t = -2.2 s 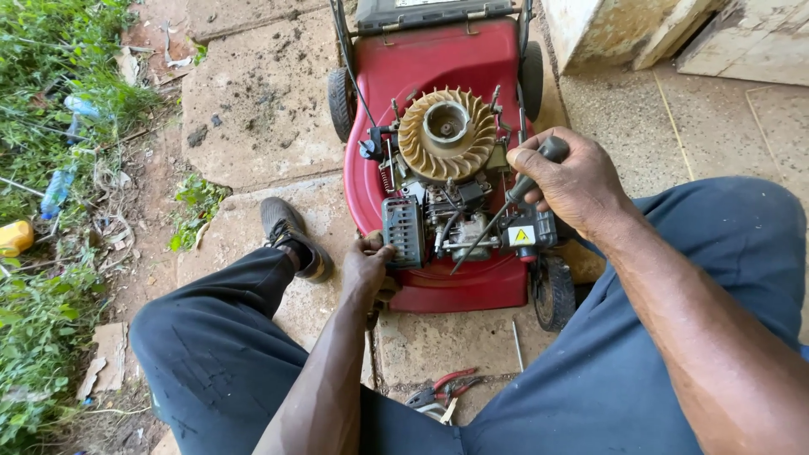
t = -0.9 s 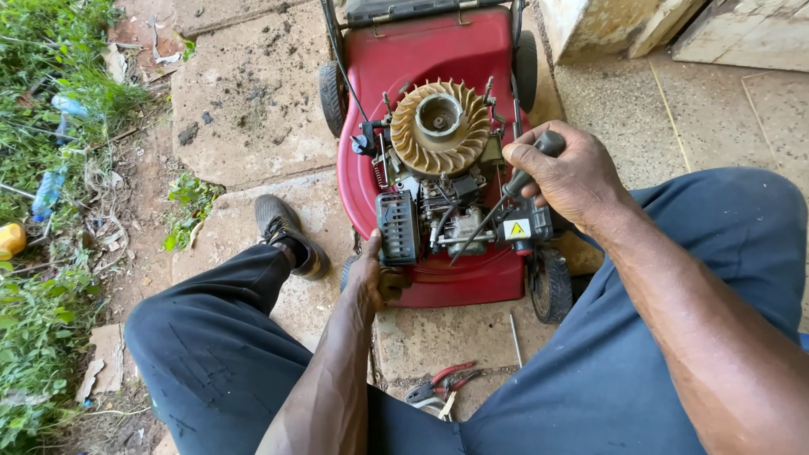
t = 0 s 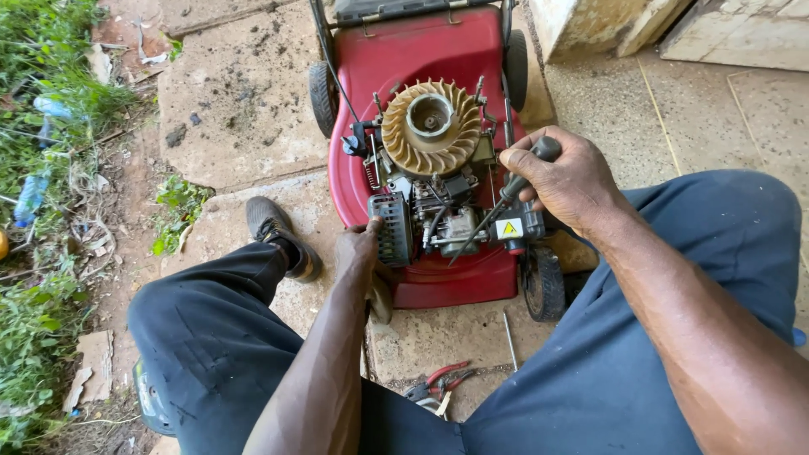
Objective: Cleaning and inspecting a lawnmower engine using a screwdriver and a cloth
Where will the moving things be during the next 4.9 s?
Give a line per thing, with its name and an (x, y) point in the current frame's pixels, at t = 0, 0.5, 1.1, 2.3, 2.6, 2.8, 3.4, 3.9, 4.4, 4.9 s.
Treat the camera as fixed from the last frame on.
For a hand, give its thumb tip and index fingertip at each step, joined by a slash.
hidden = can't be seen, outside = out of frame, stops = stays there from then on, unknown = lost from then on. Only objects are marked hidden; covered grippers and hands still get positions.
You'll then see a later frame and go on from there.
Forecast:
long screwdriver with dark handle: (506, 197) (510, 198) (503, 199) (509, 184) (524, 197) (536, 199) (531, 212) (510, 208) stops
dirty brown cloth: (379, 296) (377, 293) (378, 291) (369, 298) (399, 310) (415, 318) (410, 312) (428, 305) (429, 310) (419, 315)
left hand: (377, 218)/(371, 227) (376, 219)/(364, 227) (381, 216)/(367, 227) (371, 235)/(364, 235) (410, 264)/(408, 264) (421, 269)/(417, 264) (417, 263)/(411, 255) (412, 254)/(405, 252) (404, 249)/(399, 252) (421, 271)/(416, 258)
right hand: (511, 160)/(518, 159) (517, 157)/(524, 158) (507, 161)/(515, 161) (537, 125)/(541, 144) (552, 140)/(558, 164) (563, 145)/(569, 164) (557, 160)/(564, 173) (527, 161)/(535, 172) stops

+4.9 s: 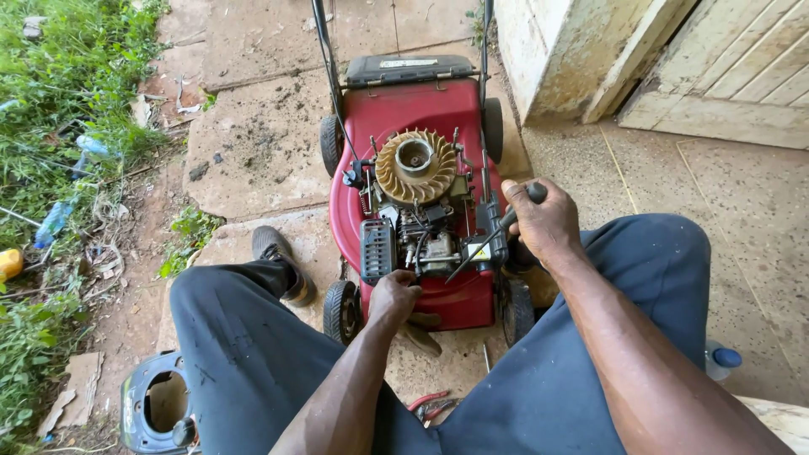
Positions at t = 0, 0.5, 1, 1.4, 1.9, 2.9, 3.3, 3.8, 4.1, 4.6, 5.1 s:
long screwdriver with dark handle: (498, 229) (497, 230) (495, 236) (473, 273) (458, 302) (455, 300) (459, 296) (473, 302) (471, 311) (459, 296) (457, 295)
dirty brown cloth: (420, 332) (418, 328) (422, 325) (431, 321) (436, 321) (408, 294) (423, 296) (428, 288) (424, 290) (409, 287) (412, 285)
left hand: (422, 292)/(417, 281) (406, 289)/(401, 287) (401, 279)/(409, 289) (414, 276)/(415, 287) (416, 280)/(418, 287) (406, 271)/(393, 277) (426, 288)/(424, 273) (427, 287)/(427, 272) (420, 279)/(413, 272) (403, 265)/(398, 265) (410, 275)/(413, 263)
right hand: (508, 187)/(515, 201) (505, 189)/(512, 200) (507, 188)/(512, 206) (458, 232)/(458, 240) (417, 271)/(429, 277) (418, 274)/(424, 278) (415, 264)/(424, 271) (416, 257)/(426, 262) (414, 258)/(424, 268) (416, 282)/(414, 277) (414, 281)/(417, 274)

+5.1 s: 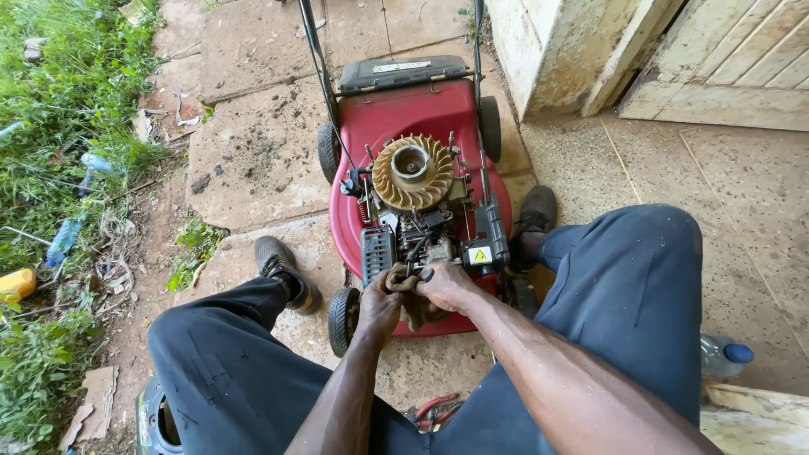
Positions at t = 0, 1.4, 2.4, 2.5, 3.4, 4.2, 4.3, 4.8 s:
long screwdriver with dark handle: (460, 303) (456, 303) (449, 292) (448, 289) (445, 290) (446, 289) (449, 292) (448, 301)
dirty brown cloth: (412, 296) (402, 285) (398, 287) (400, 289) (392, 303) (394, 280) (399, 300) (410, 306)
left hand: (409, 287)/(412, 273) (401, 273)/(396, 265) (401, 284)/(388, 264) (394, 286)/(388, 268) (385, 285)/(385, 278) (396, 279)/(394, 272) (398, 277)/(397, 275) (389, 270)/(395, 276)
right hand: (415, 291)/(418, 283) (416, 291)/(412, 286) (408, 273)/(397, 265) (407, 271)/(397, 265) (404, 274)/(398, 265) (409, 268)/(400, 263) (410, 271)/(401, 265) (399, 292)/(402, 283)

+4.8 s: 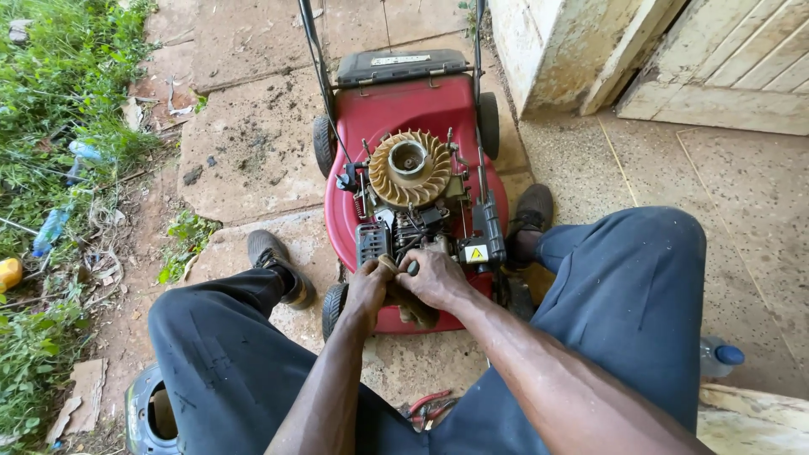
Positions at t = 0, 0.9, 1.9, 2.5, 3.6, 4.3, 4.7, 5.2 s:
long screwdriver with dark handle: (445, 293) (451, 297) (457, 300) (456, 305) (457, 310) (458, 304) (452, 300) (462, 296)
dirty brown cloth: (407, 297) (408, 292) (400, 297) (392, 303) (410, 309) (404, 299) (406, 294) (390, 285)
left hand: (387, 261)/(393, 268) (391, 272)/(394, 263) (387, 264)/(386, 255) (401, 279)/(396, 279) (412, 275)/(407, 271) (389, 266)/(392, 269) stops
right hand: (396, 283)/(399, 275) (398, 283)/(405, 289) (417, 280)/(410, 267) (415, 283)/(407, 273) (422, 282)/(409, 275) (407, 279)/(411, 266) (409, 276)/(413, 276) (419, 270)/(418, 268)

